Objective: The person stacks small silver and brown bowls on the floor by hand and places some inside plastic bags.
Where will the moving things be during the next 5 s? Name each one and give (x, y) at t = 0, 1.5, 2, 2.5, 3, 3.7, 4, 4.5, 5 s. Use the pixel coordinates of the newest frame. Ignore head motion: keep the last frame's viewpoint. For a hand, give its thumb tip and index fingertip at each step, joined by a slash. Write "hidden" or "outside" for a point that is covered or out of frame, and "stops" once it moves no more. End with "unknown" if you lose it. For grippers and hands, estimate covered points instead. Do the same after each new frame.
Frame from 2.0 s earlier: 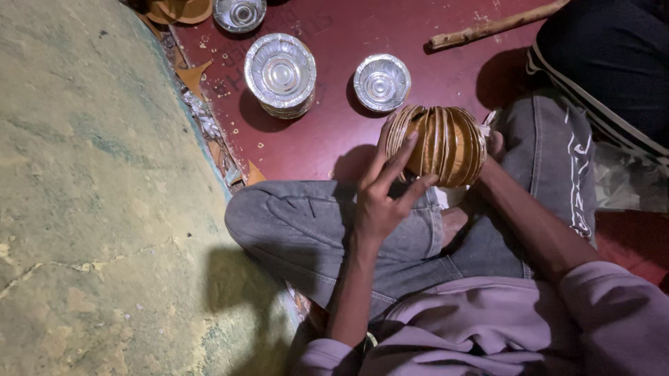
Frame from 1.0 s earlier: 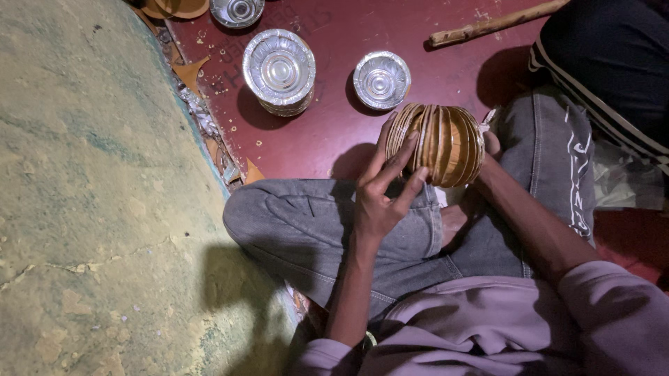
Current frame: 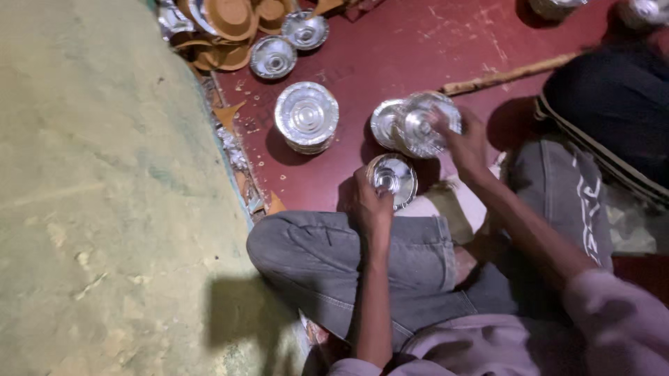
stack of silver and brown bowls: (393, 180) (381, 183) (381, 183) (401, 190) (509, 242) (454, 212) (448, 187) (462, 216) (481, 234)
clear plastic bag: hidden (439, 170) (435, 181) (404, 193) (486, 224) (453, 206) (442, 192) (458, 210) (468, 222)
left hand: (382, 187)/(367, 165) (422, 178)/(423, 177) (411, 181)/(407, 179) (375, 171)/(362, 174) (443, 234)/(441, 214) (443, 205)/(437, 192) (426, 202)/(422, 152) (434, 204)/(436, 198) (454, 221)/(465, 189)
right hand: (436, 124)/(444, 113) (472, 179)/(479, 159) (454, 192)/(452, 188) (434, 183)/(431, 165) (472, 182)/(458, 154) (471, 204)/(457, 190) (463, 221)/(456, 206) (473, 217)/(476, 192) (476, 206)/(476, 185)

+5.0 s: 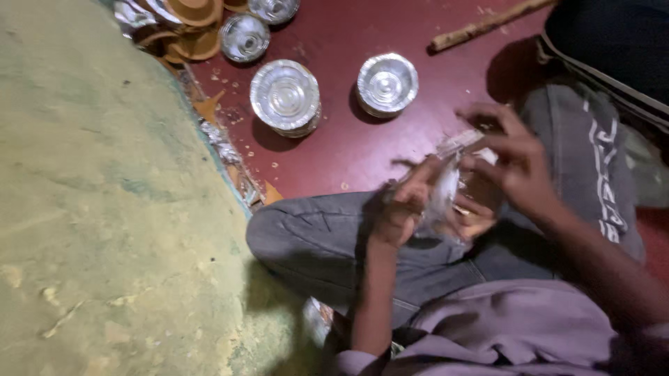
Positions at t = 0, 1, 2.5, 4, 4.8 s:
stack of silver and brown bowls: (462, 204) (421, 155) (444, 171) hidden hidden
stack of silver and brown bowls: (387, 85) (387, 85) (387, 85) (387, 85) (408, 108)
clear plastic bag: (452, 192) (425, 154) (432, 167) hidden hidden
left hand: (431, 195)/(444, 158) (423, 168)/(418, 167) (413, 161)/(418, 159) (338, 169)/(348, 163) (324, 161)/(324, 157)
right hand: (458, 174)/(456, 152) (465, 141)/(461, 136) (440, 177)/(441, 160) (541, 155)/(502, 110) (422, 121)/(425, 112)

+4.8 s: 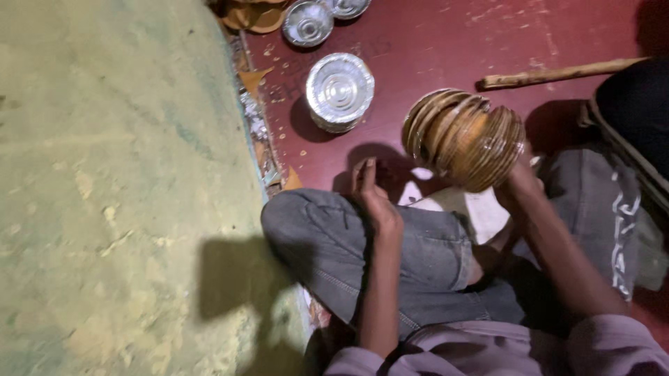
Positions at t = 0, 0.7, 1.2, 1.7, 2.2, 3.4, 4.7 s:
stack of silver and brown bowls: (463, 139) (471, 169) (467, 172) (463, 171) (461, 170) (419, 156) (433, 163)
left hand: (372, 165)/(373, 161) (423, 176)/(436, 148) (437, 181)/(442, 152) (459, 191)/(455, 152) (472, 203)/(462, 160) (409, 159)/(386, 141) (461, 171)/(463, 164)
right hand: (472, 156)/(476, 148) (532, 176)/(487, 156) (474, 162)/(461, 157) (463, 166)/(453, 163) (465, 160)/(456, 155) (637, 275)/(635, 268) outside

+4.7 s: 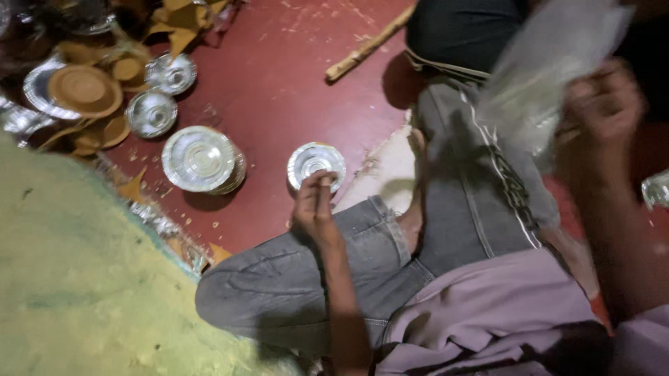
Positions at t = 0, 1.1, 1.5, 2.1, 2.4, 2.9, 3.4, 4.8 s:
stack of silver and brown bowls: (317, 169) (317, 169) (317, 169) (317, 169) (317, 169) (317, 169) (408, 213) (369, 203)
clear plastic bag: (549, 73) (367, 170) (355, 180) (356, 184) (367, 186) (344, 184) (396, 192) (362, 192)
left hand: (323, 179)/(324, 172) (343, 187)/(344, 183) (352, 192)/(347, 192) (359, 190)/(352, 193) (357, 188)/(347, 192) (290, 197)/(292, 197) (319, 190)/(317, 185) (347, 193)/(345, 187)
right hand: (565, 101)/(578, 92) (527, 155)/(528, 143) (369, 199)/(369, 186) (369, 197)/(365, 183) (378, 176)/(374, 166) (370, 167)/(368, 150) (368, 142)/(355, 126) (362, 163)/(355, 155)

